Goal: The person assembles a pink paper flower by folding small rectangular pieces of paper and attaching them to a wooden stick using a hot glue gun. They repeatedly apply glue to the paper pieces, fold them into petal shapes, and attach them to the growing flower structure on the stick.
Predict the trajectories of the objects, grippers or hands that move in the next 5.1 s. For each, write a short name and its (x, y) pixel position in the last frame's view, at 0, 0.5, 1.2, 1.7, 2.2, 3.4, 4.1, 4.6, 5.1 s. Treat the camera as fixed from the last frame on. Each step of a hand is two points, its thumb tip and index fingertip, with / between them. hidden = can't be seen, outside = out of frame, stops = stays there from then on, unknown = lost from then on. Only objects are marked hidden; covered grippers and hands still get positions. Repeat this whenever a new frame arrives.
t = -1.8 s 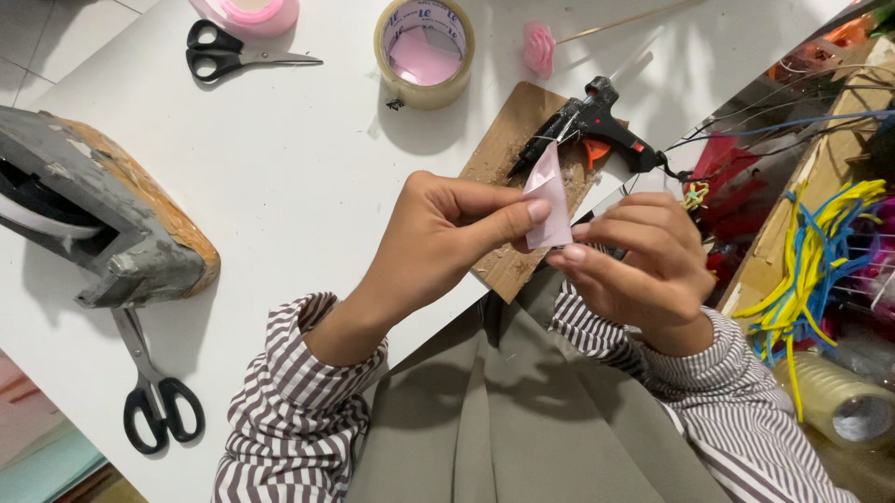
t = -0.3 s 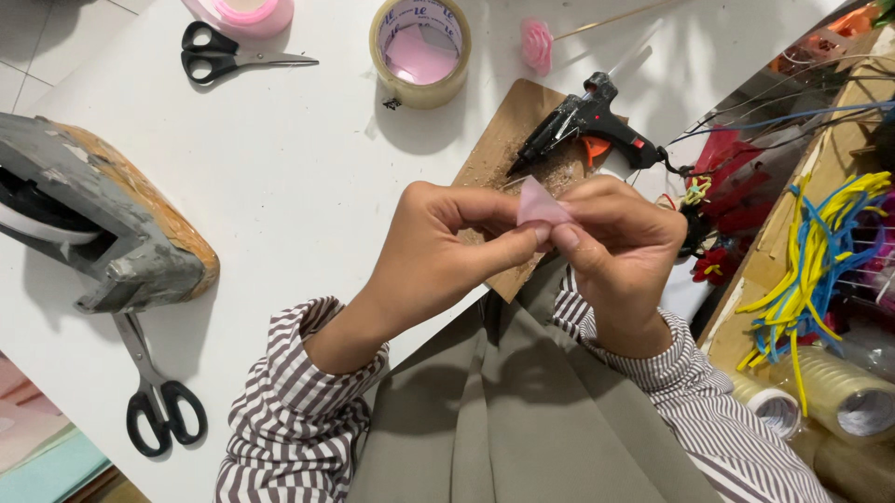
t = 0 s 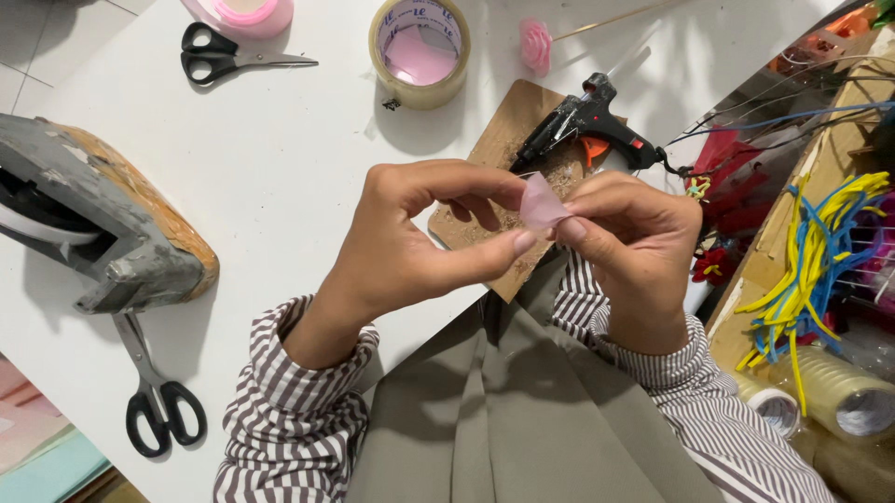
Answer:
folded pink petal piece: (541, 205) (535, 204) (557, 182) (503, 143) (491, 148) (531, 192) stops
black hot glue gun: (587, 122) (587, 122) (587, 122) (587, 122) (585, 119) (695, 216) (680, 206) (680, 228) (681, 210)
left hand: (532, 237)/(529, 199) (517, 199)/(522, 200) (508, 241)/(463, 59) (496, 166)/(502, 155) (484, 172)/(473, 143) (521, 194)/(525, 181) stops
right hand: (562, 222)/(565, 215) (559, 232)/(559, 205) (590, 212)/(586, 210) (638, 183)/(643, 178) (612, 136)/(618, 107) (662, 257)/(665, 215) (653, 244)/(664, 227) (659, 273)/(654, 230) (661, 249)/(663, 213)

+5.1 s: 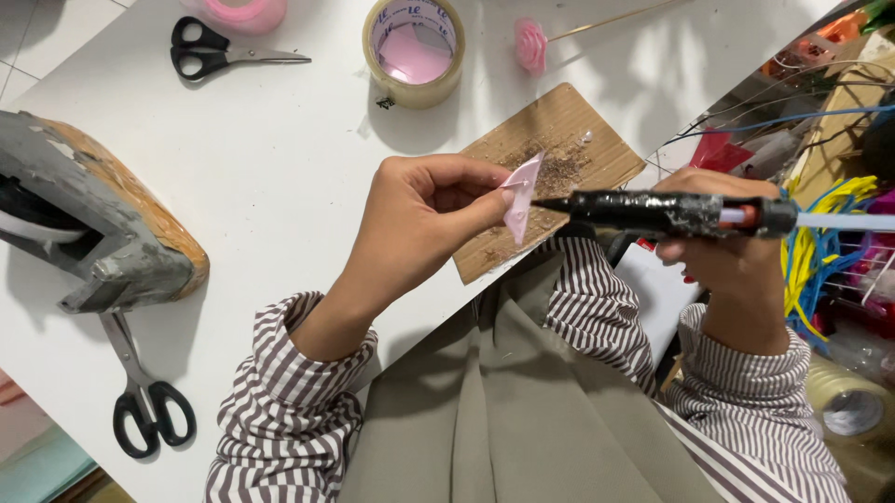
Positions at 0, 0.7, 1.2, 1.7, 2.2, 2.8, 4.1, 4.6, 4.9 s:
folded pink petal piece: (522, 196) (530, 204) (546, 237) (543, 251) (528, 249) (524, 262) (542, 228) (531, 196) (531, 194)
black hot glue gun: (674, 214) (576, 121) stops
left hand: (515, 198)/(520, 185) (521, 207)/(526, 195) (542, 235)/(553, 228) (549, 233)/(550, 257) (540, 221)/(541, 254) (547, 240)/(545, 262) (532, 224)/(531, 245) (518, 198)/(522, 203) (517, 198)/(522, 200)
right hand: (654, 253)/(656, 216) (593, 128)/(617, 114) (576, 219)/(576, 194) (554, 217)/(569, 220) (551, 235)/(547, 223) (534, 231)/(550, 230) (628, 226)/(620, 139) (619, 207)/(615, 219) (563, 228)/(588, 239)

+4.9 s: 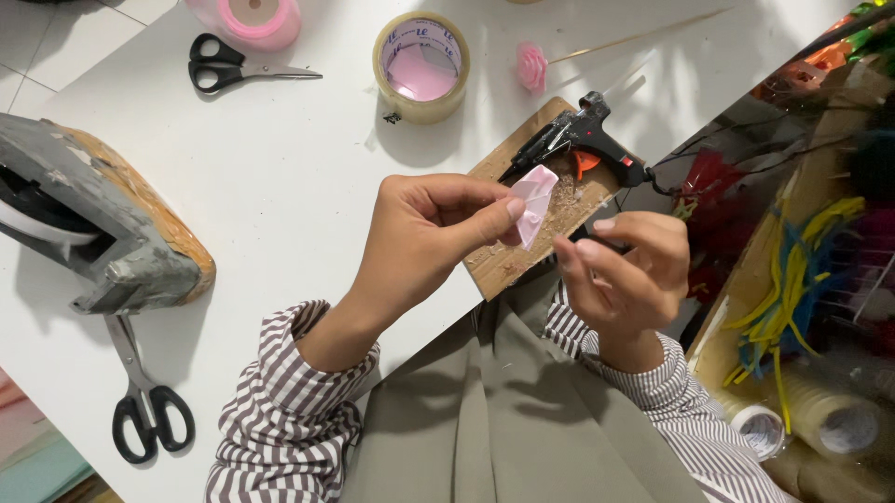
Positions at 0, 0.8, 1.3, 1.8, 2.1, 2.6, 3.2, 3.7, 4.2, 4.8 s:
folded pink petal piece: (533, 203) (541, 212) (549, 204) (542, 224) (540, 227) (546, 223) (528, 203) (533, 232) (549, 217) (529, 208)
left hand: (519, 206)/(524, 209) (537, 230)/(544, 222) (540, 232)/(552, 210) (537, 239)/(538, 249) (533, 237)/(522, 255) (528, 236)/(525, 247) (517, 219)/(508, 230) (514, 242)/(507, 247) (522, 232)/(499, 125) (516, 215)/(502, 143)
right hand: (562, 237)/(586, 246) (553, 240)/(549, 245) (553, 214)/(597, 211) (561, 252)/(562, 188) (532, 230)/(543, 224) (551, 253)/(549, 197) (633, 219)/(640, 234) (542, 245)/(546, 222) (545, 225)/(549, 225) (562, 227)/(551, 194)

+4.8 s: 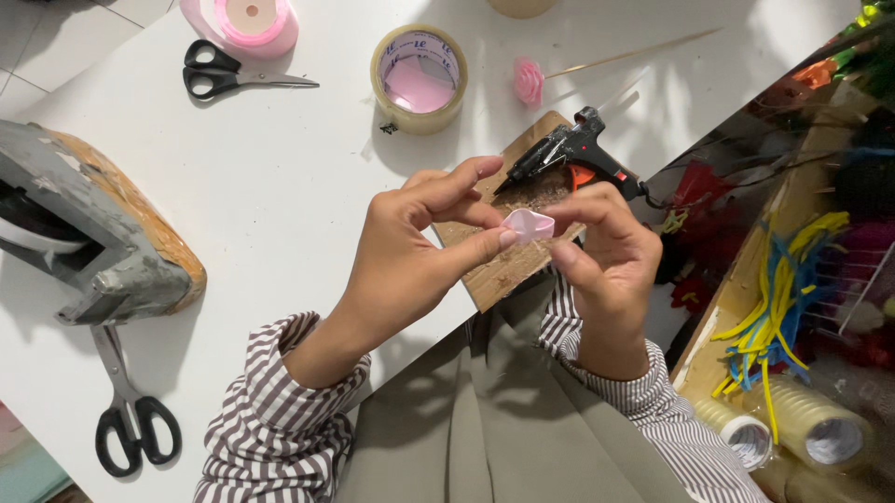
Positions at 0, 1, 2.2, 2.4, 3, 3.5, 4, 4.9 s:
folded pink petal piece: (527, 225) (485, 196) (491, 197) (507, 206) (520, 223) (516, 225) (492, 206) (457, 181)
black hot glue gun: (575, 149) (575, 149) (593, 216) (659, 233) (654, 245) (654, 226) (599, 168) (561, 174)
pink rose on wooden stick: (529, 81) (529, 81) (529, 81) (529, 81) (529, 81) (529, 81) (529, 81) (562, 94)
left hand: (515, 232)/(501, 160) (475, 204)/(467, 209) (478, 199)/(476, 203) (495, 205)/(493, 210) (518, 220)/(509, 237) (529, 216)/(514, 249) (482, 205)/(478, 207) (446, 181)/(442, 186)
right hand: (561, 245)/(549, 210) (653, 180)/(636, 196) (598, 234)/(597, 205) (638, 257)/(644, 216) (637, 272)/(642, 267) (634, 252)/(643, 243) (599, 193)/(599, 199) (573, 80)/(576, 79)

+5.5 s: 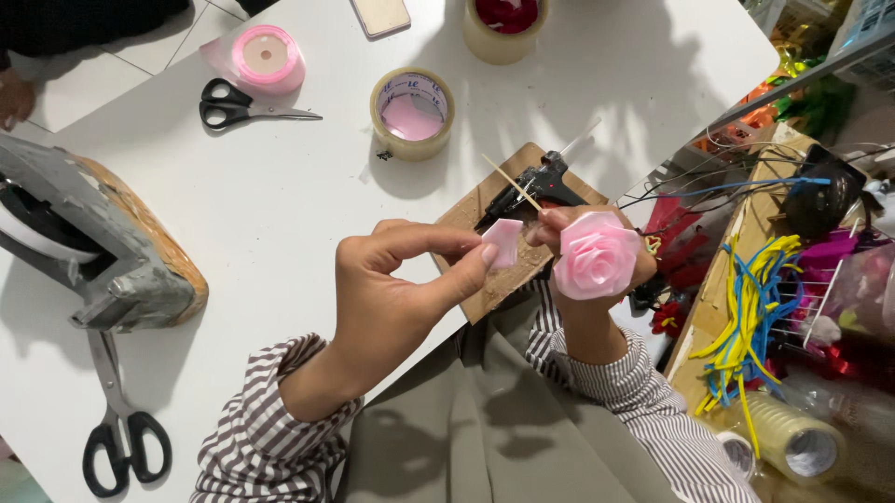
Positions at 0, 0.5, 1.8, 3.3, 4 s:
folded pink petal piece: (502, 242) (513, 261) (516, 288) hidden hidden
pink rose on wooden stick: (594, 256) (565, 274) (549, 286) (546, 280) (539, 273)
left hand: (489, 252)/(487, 260) (503, 270)/(492, 277) (512, 297)/(519, 274) (464, 283)/(463, 155) (497, 289)/(496, 266)
right hand: (627, 252)/(559, 224) (581, 271)/(547, 238) (522, 253)/(523, 236) (534, 250)/(524, 234) (517, 247)/(516, 239)

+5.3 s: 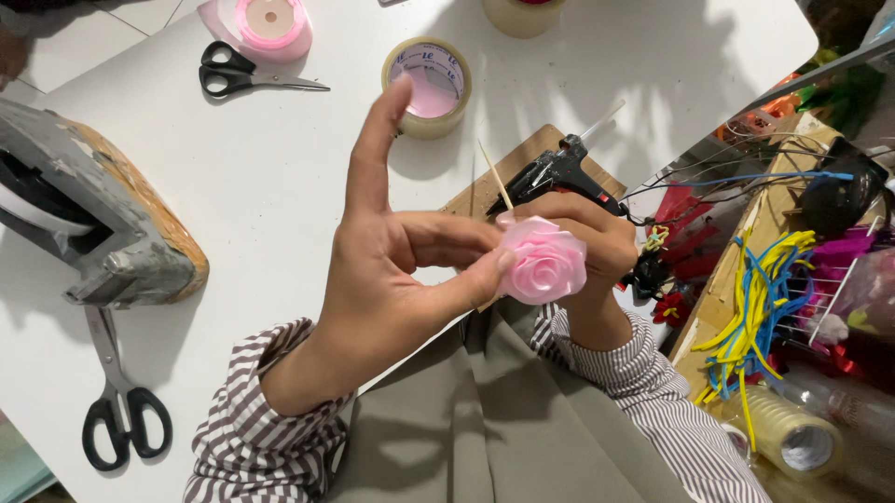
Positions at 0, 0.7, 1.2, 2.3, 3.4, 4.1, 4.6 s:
pink rose on wooden stick: (541, 261) (557, 256) (567, 246) (540, 256) (507, 279) (518, 263) (534, 256)
left hand: (518, 260)/(396, 90) (534, 296)/(424, 110) (523, 331)/(450, 109) (518, 266)/(403, 87) (498, 274)/(491, 119) (485, 254)/(480, 277) (500, 261)/(486, 247)
right hand: (516, 233)/(512, 229) (540, 213)/(545, 199) (559, 210)/(556, 194) (515, 228)/(513, 216) (506, 304)/(487, 236) (505, 235)/(505, 221) (515, 233)/(512, 218)

